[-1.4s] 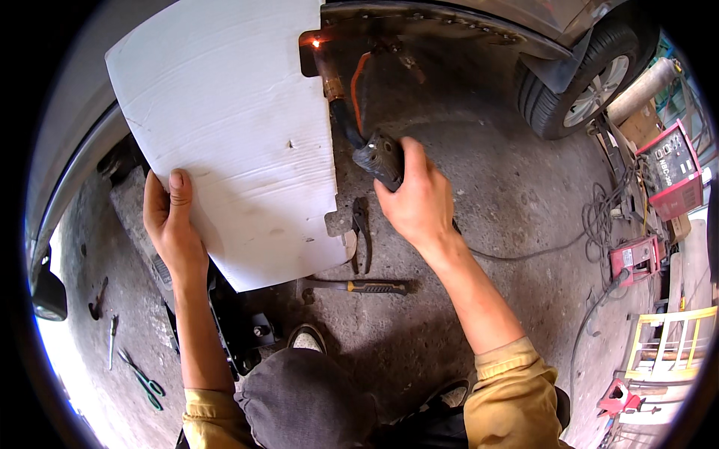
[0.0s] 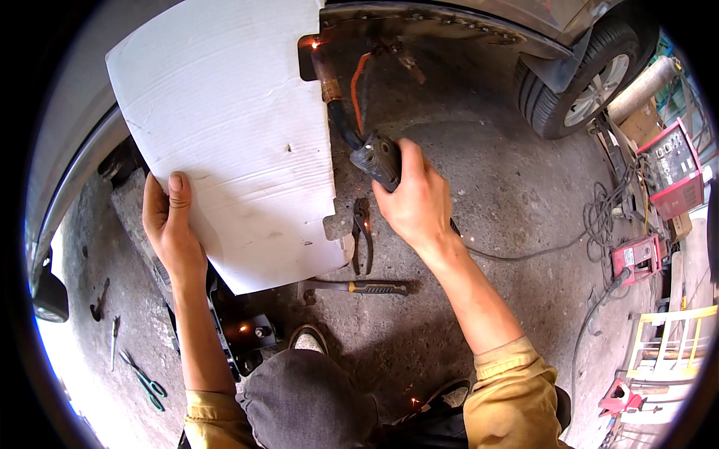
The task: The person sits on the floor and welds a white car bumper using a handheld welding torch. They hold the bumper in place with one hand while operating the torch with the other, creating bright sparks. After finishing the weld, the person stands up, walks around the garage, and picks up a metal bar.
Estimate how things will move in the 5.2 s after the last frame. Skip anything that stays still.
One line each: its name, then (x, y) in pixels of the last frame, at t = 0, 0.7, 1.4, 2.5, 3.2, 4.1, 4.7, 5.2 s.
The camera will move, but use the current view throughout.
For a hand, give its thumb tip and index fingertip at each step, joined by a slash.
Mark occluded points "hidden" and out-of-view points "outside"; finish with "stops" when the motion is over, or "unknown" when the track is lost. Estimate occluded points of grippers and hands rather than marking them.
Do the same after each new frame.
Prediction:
white cardboard sheet: (236, 143) (250, 138) (236, 146) (248, 142) (258, 155) (218, 170) (96, 127) (210, 170)
black welding torch: (371, 154) (375, 147) (368, 155) (374, 150) (410, 223) (459, 204) (410, 157) (407, 125)
left hand: (175, 173)/(181, 162) (184, 162)/(190, 163) (177, 172)/(186, 166) (185, 167)/(193, 170) (224, 202)/(223, 201) (184, 215)/(161, 202) unknown
right hand: (378, 175)/(400, 145) (380, 173)/(399, 141) (380, 178)/(396, 144) (378, 176)/(396, 142) (414, 247)/(431, 220) (452, 231)/(460, 216) (405, 154)/(381, 177) (373, 124)/(348, 138)

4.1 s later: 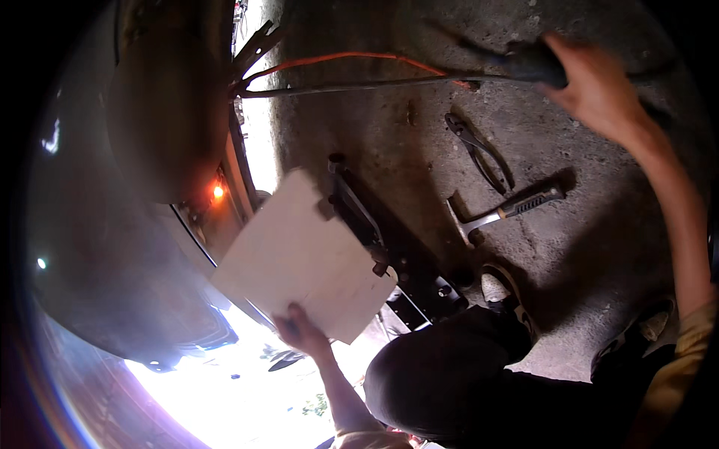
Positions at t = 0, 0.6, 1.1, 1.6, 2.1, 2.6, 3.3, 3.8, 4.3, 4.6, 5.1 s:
white cardboard sheet: (301, 260) (229, 342) (257, 322) (281, 315) (360, 228) (425, 237) (531, 210) (604, 205) stops
black welding torch: (528, 62) (357, 139) (296, 155) (298, 172) hidden hidden hidden hidden hidden hidden hidden
ground clamp with orange and black cables: (249, 58) (249, 58) (249, 58) (249, 58) (249, 58) (249, 58) (249, 58) (249, 58) (249, 58) (273, 42) (450, 6)
left hand: (312, 286)/(306, 280) (191, 333)/(197, 317) (228, 319)/(252, 322) (242, 326)/(256, 302) (293, 228)/(313, 215) (371, 203)/(388, 213) (472, 174)/(477, 190) (433, 122)/(440, 124) (356, 49)/(323, 37) (377, 52)/(376, 46) (461, 122)/(467, 123)
right hand: (583, 86)/(577, 52) (336, 163)/(356, 192) (294, 182)/(314, 187) (299, 203)/(320, 208) (428, 42)/(457, 82) (400, 74)/(433, 97) outside unknown

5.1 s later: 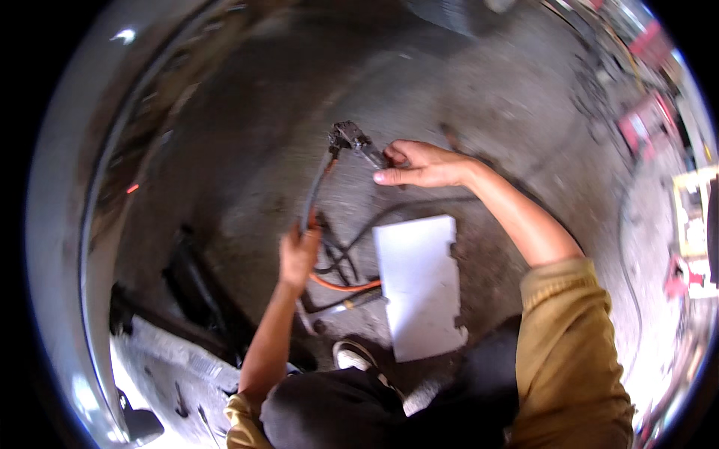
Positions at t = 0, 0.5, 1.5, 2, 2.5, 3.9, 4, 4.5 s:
black welding torch: (483, 161) (478, 165) (659, 203) hidden hidden hidden hidden hidden
ground clamp with orange and black cables: (354, 139) (396, 182) (432, 234) (675, 82) hidden (671, 214) (671, 214) hidden
left hand: (306, 226)/(308, 228) (329, 240)/(328, 234) (476, 343)/(456, 397) unknown
right hand: (375, 176)/(393, 166) (514, 207)/(520, 179) (654, 264)/(657, 245) unknown

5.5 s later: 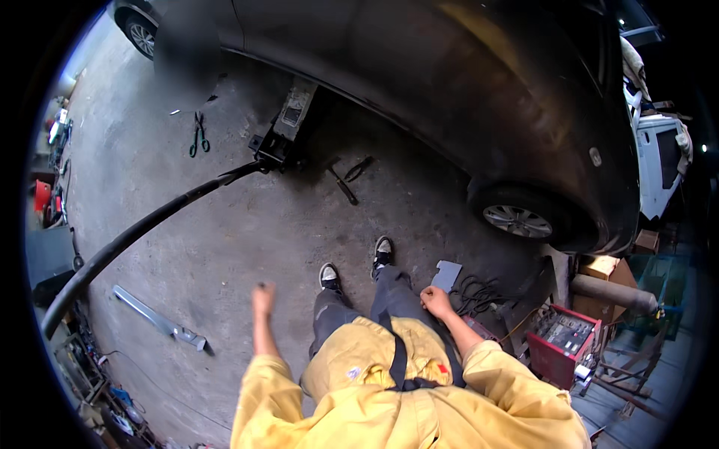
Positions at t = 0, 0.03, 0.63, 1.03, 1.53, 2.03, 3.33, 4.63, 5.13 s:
dark pliers: (357, 169) (357, 169) (357, 169) (364, 175) (357, 198) (323, 304) (113, 232) (200, 112) (208, 114)
hammer with black and yellow grip: (342, 183) (342, 183) (342, 183) (342, 183) (364, 203) (336, 299) (125, 236) (205, 123) (212, 125)
long screwdriver: (217, 94) (217, 94) (217, 94) (217, 94) (217, 94) (217, 94) (217, 94) (214, 107) (228, 80)
left hand: (264, 282)/(257, 284) (288, 288)/(279, 288) (330, 267)/(314, 262) (336, 260)/(321, 257) (351, 276)/(336, 274) (333, 312)/(337, 313) (133, 223)/(133, 231) (212, 126)/(207, 124) (221, 126)/(215, 126)
right hand: (422, 294)/(422, 297) (425, 289)/(424, 293) (382, 173)/(386, 177) (364, 178)/(371, 177) (366, 204)/(370, 199) (338, 308)/(342, 298) (163, 211)/(167, 211) (224, 96)/(225, 94) (231, 78)/(233, 72)

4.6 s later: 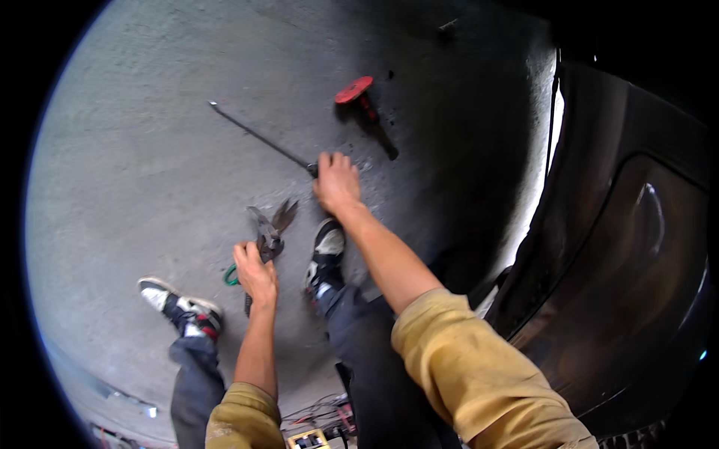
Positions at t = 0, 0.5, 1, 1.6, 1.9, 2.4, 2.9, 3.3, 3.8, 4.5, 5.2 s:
dark pliers: (266, 238) (271, 227) (192, 324) hidden hidden hidden hidden hidden hidden hidden hidden
hammer with black and yellow grip: (258, 258) (262, 238) (196, 401) hidden hidden hidden hidden hidden hidden hidden hidden
green-handled tin snips: (261, 245) (255, 255) (274, 327) hidden hidden hidden hidden hidden hidden hidden hidden
long screwdriver: (275, 146) (344, 95) (173, 258) hidden hidden hidden hidden hidden hidden hidden hidden
chisel with red hand guard: (365, 110) (369, 103) (219, 311) hidden hidden hidden hidden hidden hidden hidden hidden
left hand: (267, 260)/(257, 248) (277, 249)/(263, 235) (214, 321)/(222, 322) unknown
right hand: (326, 177)/(327, 164) (366, 130)/(379, 116) (242, 339)/(243, 320) unknown

